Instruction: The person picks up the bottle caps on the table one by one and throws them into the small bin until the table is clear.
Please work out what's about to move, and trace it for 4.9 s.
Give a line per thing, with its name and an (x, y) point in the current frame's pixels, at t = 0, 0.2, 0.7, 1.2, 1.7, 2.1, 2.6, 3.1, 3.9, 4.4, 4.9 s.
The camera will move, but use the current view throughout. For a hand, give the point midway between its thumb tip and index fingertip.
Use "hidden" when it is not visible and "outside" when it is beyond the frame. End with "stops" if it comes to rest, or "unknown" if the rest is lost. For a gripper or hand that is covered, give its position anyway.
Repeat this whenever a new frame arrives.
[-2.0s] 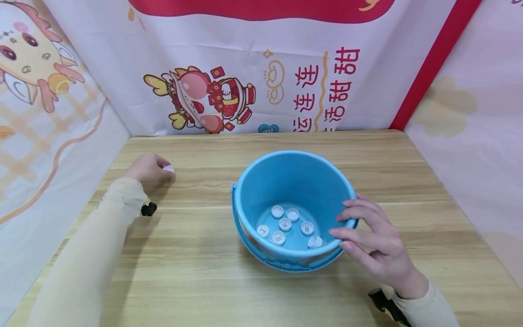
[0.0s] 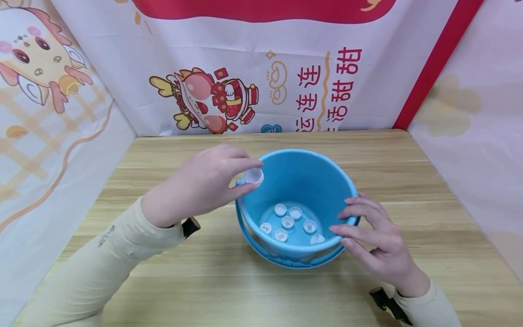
white bottle cap: (140, 206) (140, 206) (140, 206) (140, 206) (140, 206) (140, 206) (140, 206) (140, 206) (139, 205) (151, 187) (177, 166)
left hand: (256, 180) (259, 183) (260, 183) (256, 183) (230, 165) (182, 151) (149, 173) (143, 197) (143, 205) (153, 187) (181, 167)

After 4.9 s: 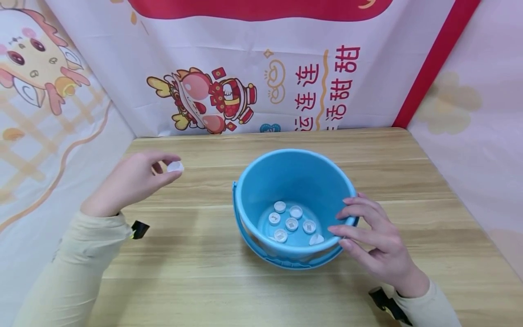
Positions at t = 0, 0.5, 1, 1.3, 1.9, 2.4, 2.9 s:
white bottle cap: (175, 167) (220, 159) (260, 161) (264, 163) (281, 164) (301, 190) (316, 217)
left hand: (179, 168) (223, 161) (265, 164) (270, 165) (287, 168) (307, 176) unknown

